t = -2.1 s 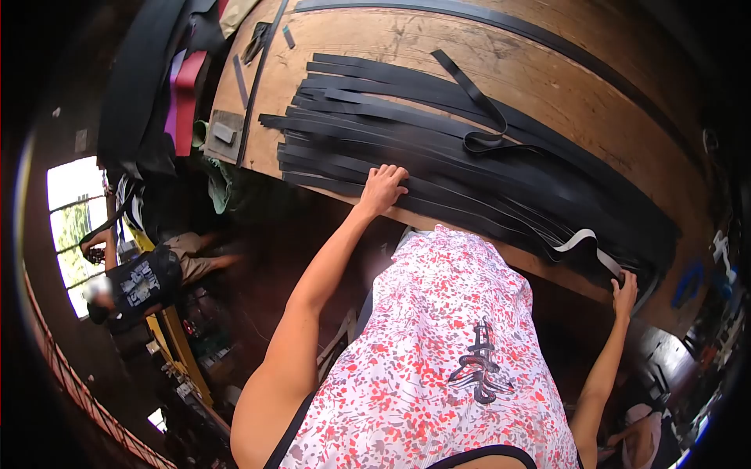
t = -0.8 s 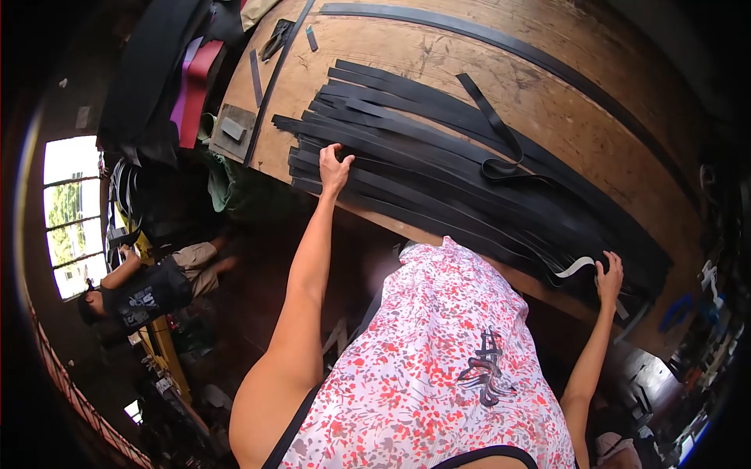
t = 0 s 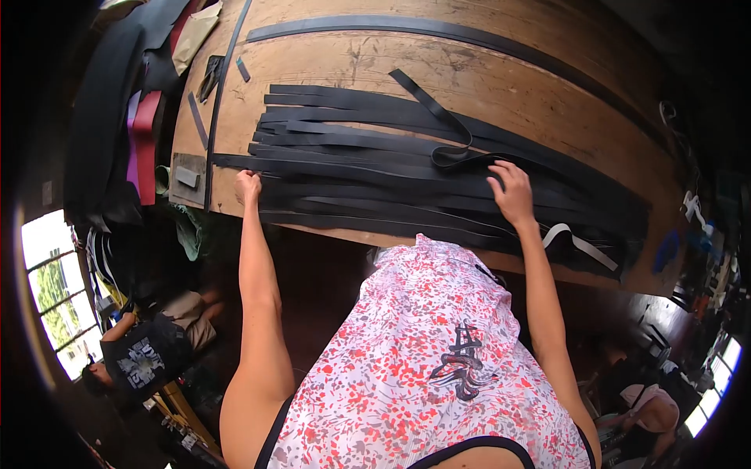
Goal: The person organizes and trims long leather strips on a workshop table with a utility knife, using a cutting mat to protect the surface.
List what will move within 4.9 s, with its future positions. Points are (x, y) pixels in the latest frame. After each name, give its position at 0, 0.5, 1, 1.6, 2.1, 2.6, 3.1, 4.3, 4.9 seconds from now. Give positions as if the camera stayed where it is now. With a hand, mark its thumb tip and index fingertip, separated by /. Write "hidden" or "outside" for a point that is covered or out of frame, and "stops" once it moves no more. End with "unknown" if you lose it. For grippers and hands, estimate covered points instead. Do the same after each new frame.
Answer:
bundle of black leather strips: (428, 176) (428, 176) (428, 176) (428, 176) (428, 176) (428, 176) (428, 176) (428, 176) (444, 181)
long black leather strip: (452, 157) (457, 151) (459, 150) (522, 172) (522, 172) (522, 172) (522, 172) (522, 172) hidden
black leather strip with pale underside: (434, 213) (434, 213) (434, 213) (434, 213) (491, 228) (491, 225) (520, 233) (520, 233) hidden
left hand: (258, 171)/(253, 171) (436, 171)/(439, 151) (225, 142)/(212, 140) (331, 176)/(333, 164) (449, 216)/(450, 211) (446, 211)/(450, 204) (419, 157)/(420, 155) (258, 181)/(265, 153) (449, 138)/(458, 108)
right hand: (494, 180)/(496, 168) (499, 177)/(501, 174) (625, 186)/(629, 202) (594, 224)/(592, 215) (587, 241)/(590, 246) (631, 233)/(632, 240) (479, 163)/(469, 179) (618, 238)/(621, 241) (535, 267)/(532, 264)

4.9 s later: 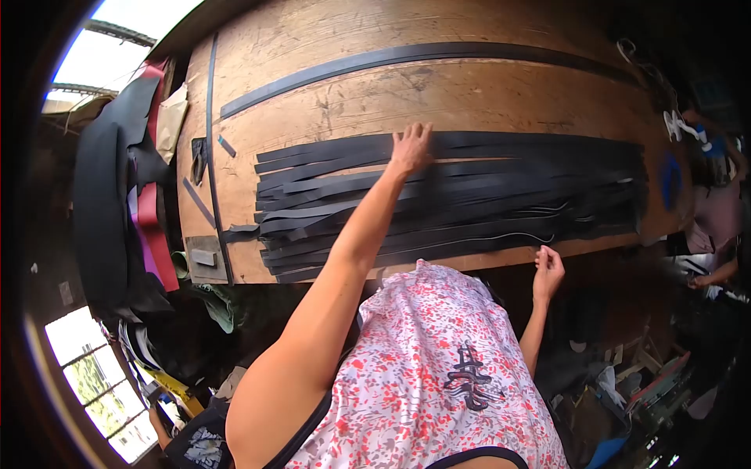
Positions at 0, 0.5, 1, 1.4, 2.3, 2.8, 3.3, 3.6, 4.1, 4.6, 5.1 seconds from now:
bundle of black leather strips: (440, 197) (447, 191) (475, 189) (477, 203) (493, 209) (513, 204) (534, 200) (540, 198) (542, 200) (540, 203) (540, 196)
left hand: (429, 157)/(429, 127) (427, 162)/(427, 133) (428, 165)/(428, 148) (441, 175)/(440, 155) (455, 182)/(454, 159) (460, 186)/(453, 171) (463, 184)/(452, 172) (466, 180)/(452, 169) (463, 180)/(452, 168) (464, 177)/(453, 171) (473, 181)/(463, 176)
right hand: (545, 249)/(543, 247) (515, 196)/(513, 195) (475, 203)/(472, 208) (489, 249)/(486, 252) (472, 238)/(480, 241) (475, 233)/(479, 234) (486, 229)/(480, 222) (490, 232)/(487, 224) (485, 228)/(482, 217) (489, 234)/(478, 220) (486, 223)/(476, 212)

